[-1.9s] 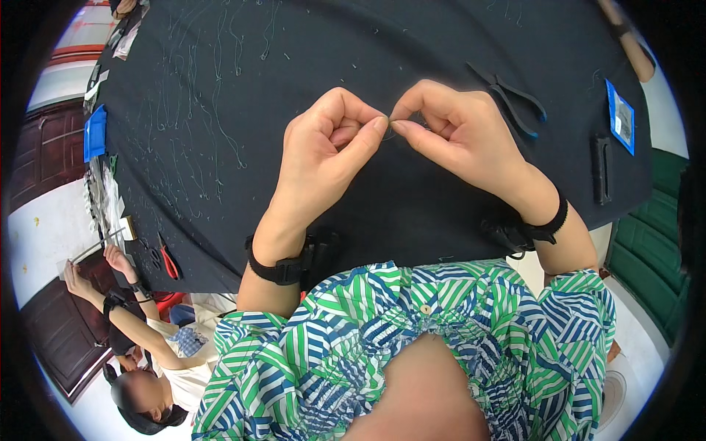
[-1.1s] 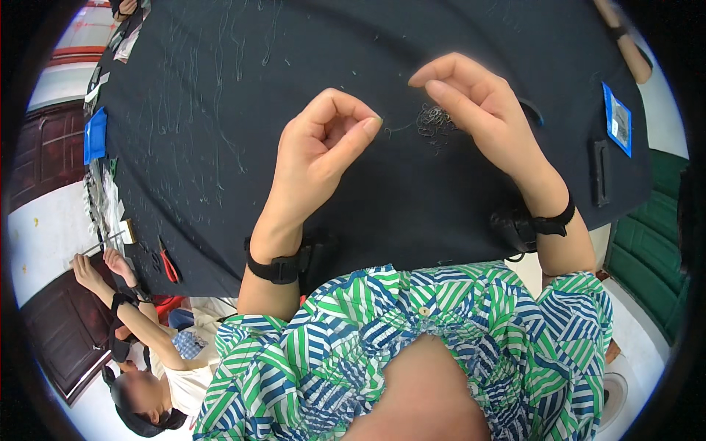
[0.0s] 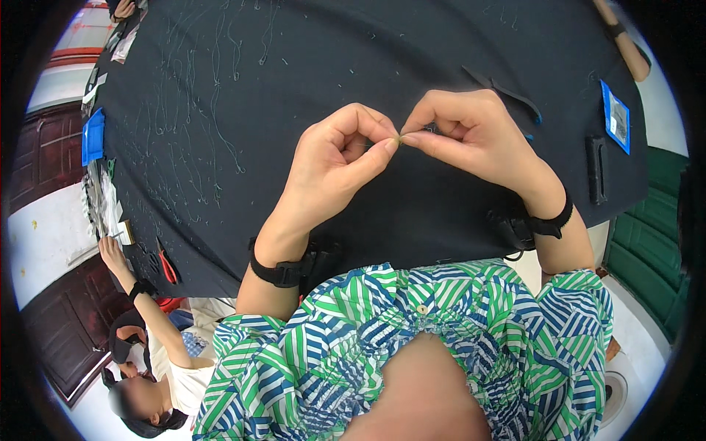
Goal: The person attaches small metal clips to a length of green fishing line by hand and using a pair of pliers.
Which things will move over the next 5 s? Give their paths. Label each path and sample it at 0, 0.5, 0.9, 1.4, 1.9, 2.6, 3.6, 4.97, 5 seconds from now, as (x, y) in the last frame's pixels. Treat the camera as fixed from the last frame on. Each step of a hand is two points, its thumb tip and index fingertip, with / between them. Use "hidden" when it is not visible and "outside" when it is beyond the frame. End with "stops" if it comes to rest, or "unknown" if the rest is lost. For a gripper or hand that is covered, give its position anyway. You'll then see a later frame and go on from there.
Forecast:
green fishing line: (399, 139) (400, 120) (402, 129) (401, 130) (403, 134) (395, 130) (394, 134) (376, 122) (376, 122)
left hand: (392, 145)/(386, 143) (383, 129)/(382, 124) (390, 135)/(390, 131) (392, 139)/(390, 133) (391, 140)/(389, 134) (388, 126)/(385, 127) (386, 139)/(376, 138) (369, 120)/(361, 123) (369, 120)/(361, 124)
right hand: (415, 143)/(418, 132) (420, 122)/(418, 109) (415, 128)/(410, 117) (415, 131)/(413, 127) (416, 136)/(420, 134) (401, 146)/(399, 114) (412, 132)/(410, 125) (392, 141)/(398, 136) (393, 141)/(399, 134)

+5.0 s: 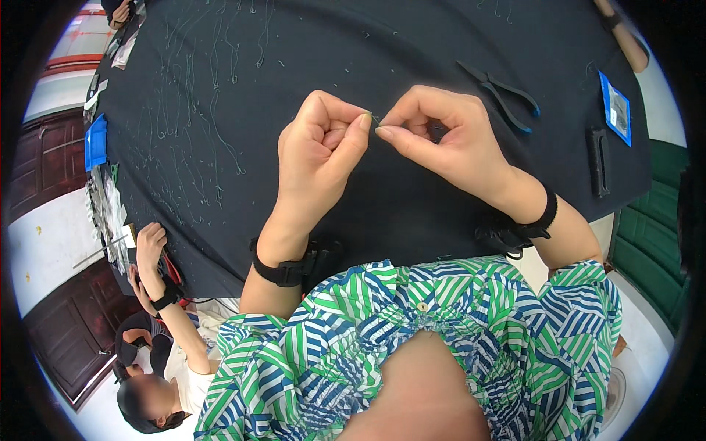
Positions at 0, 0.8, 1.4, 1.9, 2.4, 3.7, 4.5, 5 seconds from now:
green fishing line: (372, 119) (383, 122) (384, 124) (384, 124) (381, 128) stops
left hand: (365, 118)/(357, 122) (374, 128)/(363, 132) (375, 132)/(363, 132) (373, 130)/(363, 132) (371, 131)/(359, 134) (378, 140)/(363, 143) (371, 135)/(357, 139) (373, 135)/(357, 137)
right hand: (389, 137)/(395, 131) (402, 126)/(400, 115) (404, 127)/(403, 118) (408, 129)/(404, 119) (399, 141)/(406, 129) (401, 139)/(405, 125) (399, 145)/(406, 138) (401, 141)/(407, 131)

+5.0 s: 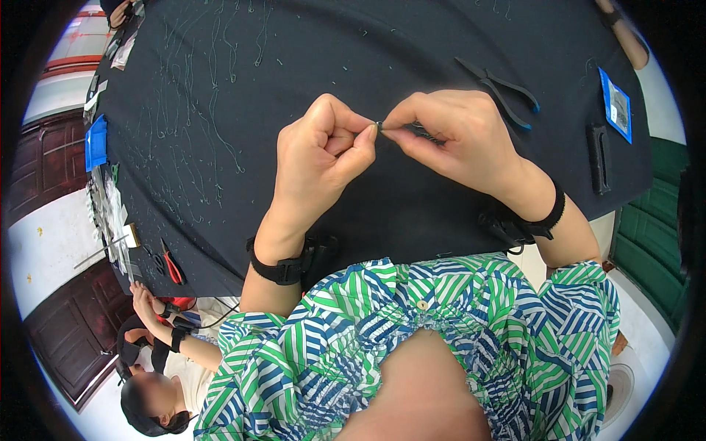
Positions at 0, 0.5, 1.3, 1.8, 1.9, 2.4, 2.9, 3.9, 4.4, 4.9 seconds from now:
green fishing line: (379, 127) (381, 127) (385, 124) (383, 123) (380, 127) (391, 122) (392, 127) (395, 131) (396, 133) (380, 125)
left hand: (371, 132)/(355, 134) (373, 139)/(359, 137) (371, 134)/(358, 136) (371, 133)/(361, 138) (373, 136)/(363, 140) (379, 133)/(372, 131) (379, 139)/(373, 135) unknown
right hand: (399, 137)/(404, 127) (398, 132)/(400, 121) (408, 130)/(409, 120) (416, 113)/(414, 107) (430, 87)/(423, 85) (411, 123)/(412, 115) (407, 121)/(410, 120) (411, 131)/(416, 131) (411, 137)/(417, 135) (399, 139)/(393, 105)

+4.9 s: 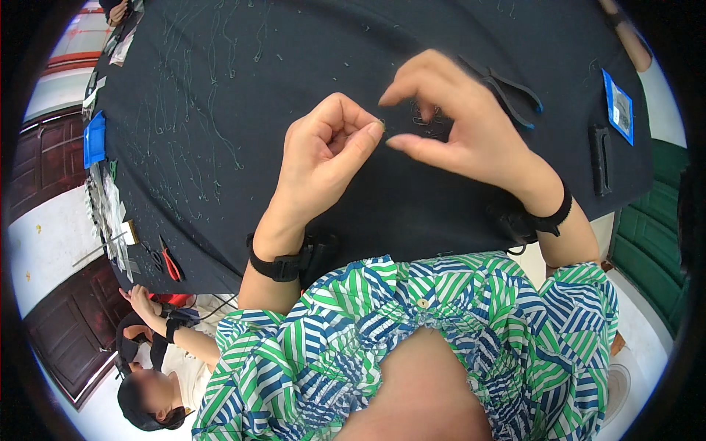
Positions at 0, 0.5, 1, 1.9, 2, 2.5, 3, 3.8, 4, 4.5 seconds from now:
left hand: (379, 129)/(371, 131) (379, 132)/(371, 135) (380, 132)/(371, 136) (368, 119)/(362, 125) (369, 119)/(363, 124) (371, 118)/(366, 123) (370, 118)/(363, 124) (370, 122)/(362, 127) (360, 118)/(356, 125) (354, 113)/(353, 124)
right hand: (402, 137)/(397, 102) (402, 134)/(401, 125) (403, 132)/(409, 125) (399, 123)/(382, 109) (396, 125)/(381, 111) (393, 134)/(392, 117) (403, 111)/(403, 122) (402, 107)/(408, 113) (406, 101)/(410, 92) (395, 128)/(400, 121)

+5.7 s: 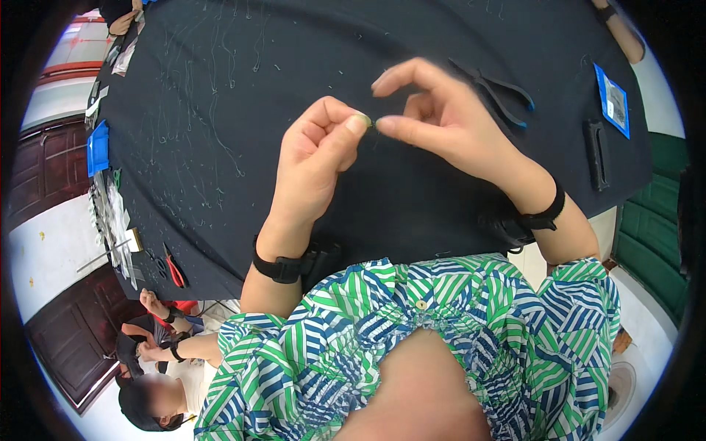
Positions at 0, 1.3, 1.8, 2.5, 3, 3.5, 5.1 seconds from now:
left hand: (351, 116)/(350, 131) (351, 118)/(349, 122) (354, 119)/(346, 122) (359, 124)/(350, 127) (364, 125)/(355, 129) (367, 131)/(356, 134) (372, 131)/(365, 132)
right hand: (388, 128)/(386, 113) (367, 140)/(377, 144) (382, 138)/(383, 127) (386, 131)/(388, 117) (391, 123)/(386, 112) (394, 125)/(395, 117) (396, 122)/(398, 114)

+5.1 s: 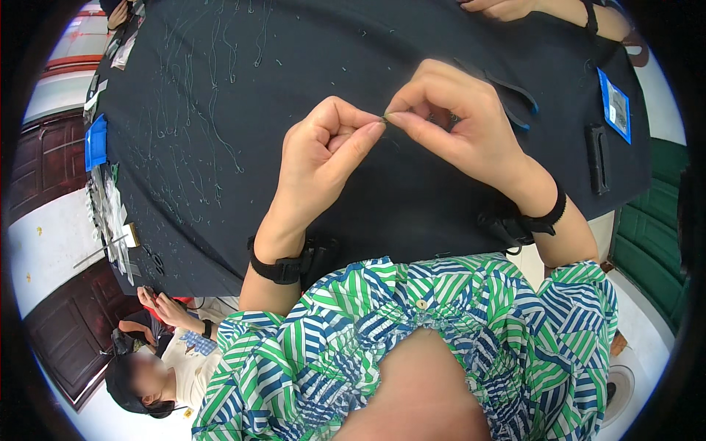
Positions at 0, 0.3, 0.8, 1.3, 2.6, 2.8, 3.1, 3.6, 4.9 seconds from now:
green fishing line: (385, 119) (383, 125) (385, 117) (392, 126) (391, 136) (388, 134) (388, 135) (388, 130) (382, 123)
right hand: (402, 121)/(405, 113) (403, 126)/(408, 120) (409, 119)/(415, 112) (412, 125)/(416, 119) (413, 136)/(411, 123) (404, 143)/(409, 115) (400, 142)/(408, 129) (406, 132)/(410, 124) (403, 123)/(398, 119)

